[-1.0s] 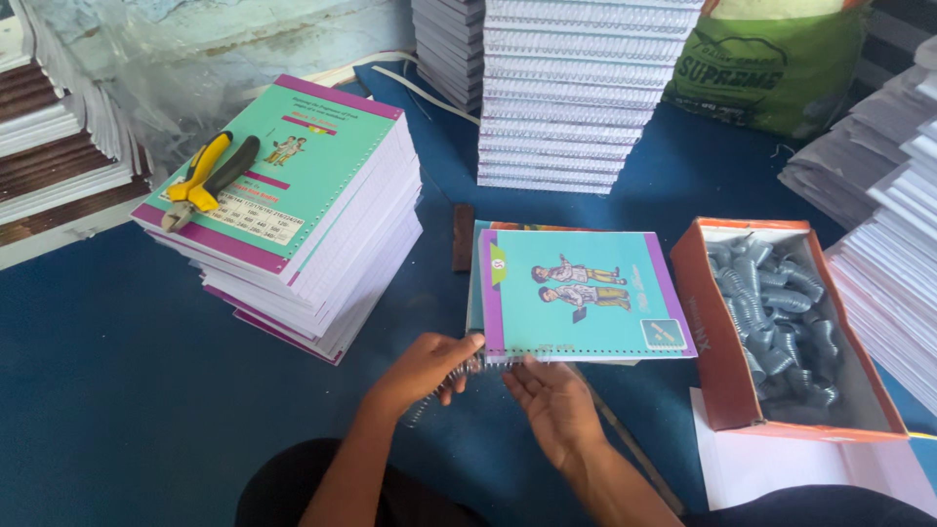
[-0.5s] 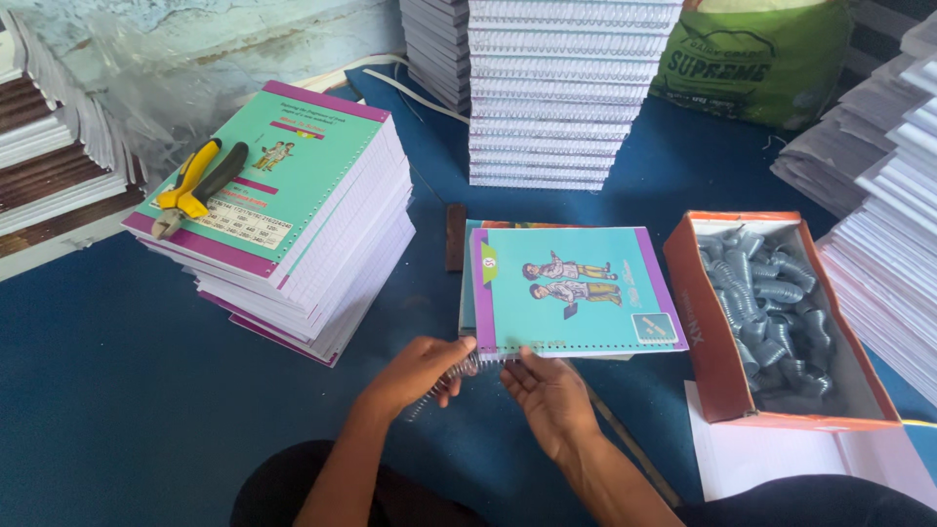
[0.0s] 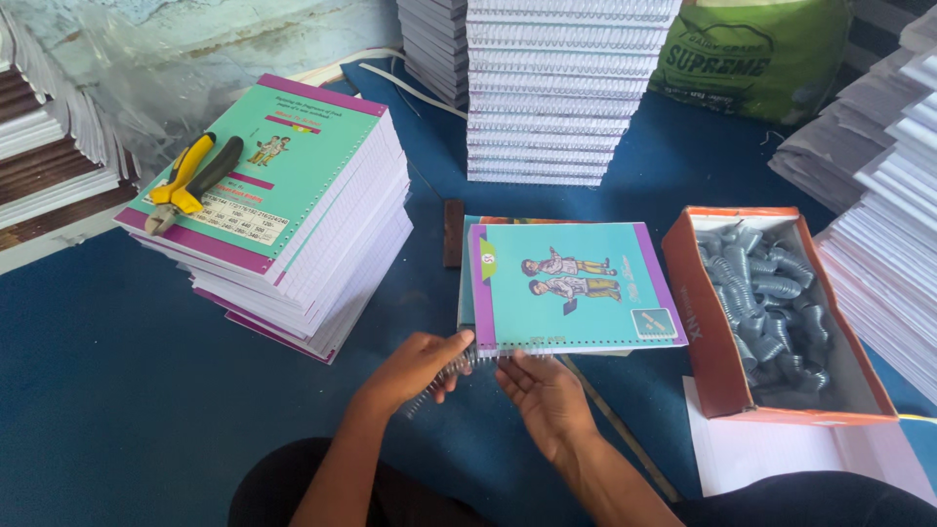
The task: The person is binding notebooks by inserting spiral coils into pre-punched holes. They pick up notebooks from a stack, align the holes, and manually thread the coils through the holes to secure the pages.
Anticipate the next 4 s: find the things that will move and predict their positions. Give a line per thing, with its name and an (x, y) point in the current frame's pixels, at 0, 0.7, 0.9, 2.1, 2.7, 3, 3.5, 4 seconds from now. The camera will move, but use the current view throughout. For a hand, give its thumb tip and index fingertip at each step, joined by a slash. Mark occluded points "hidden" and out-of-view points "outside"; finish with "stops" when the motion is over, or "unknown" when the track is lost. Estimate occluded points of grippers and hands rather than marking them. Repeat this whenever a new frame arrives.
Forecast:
clear plastic spiral coil: (460, 366) (476, 365) stops
left hand: (475, 341)/(464, 374) (492, 338)/(493, 353) (491, 342)/(490, 349) (485, 369)/(475, 359) (485, 355)/(475, 368) (484, 361)/(475, 359) (488, 355)/(478, 366) (483, 354)/(472, 365)
right hand: (521, 348)/(513, 346) (555, 339)/(524, 343) (555, 333)/(521, 350) (530, 334)/(524, 351) (537, 333)/(520, 352) (560, 335)/(527, 348) (567, 341)/(531, 350) (539, 339)/(528, 337)

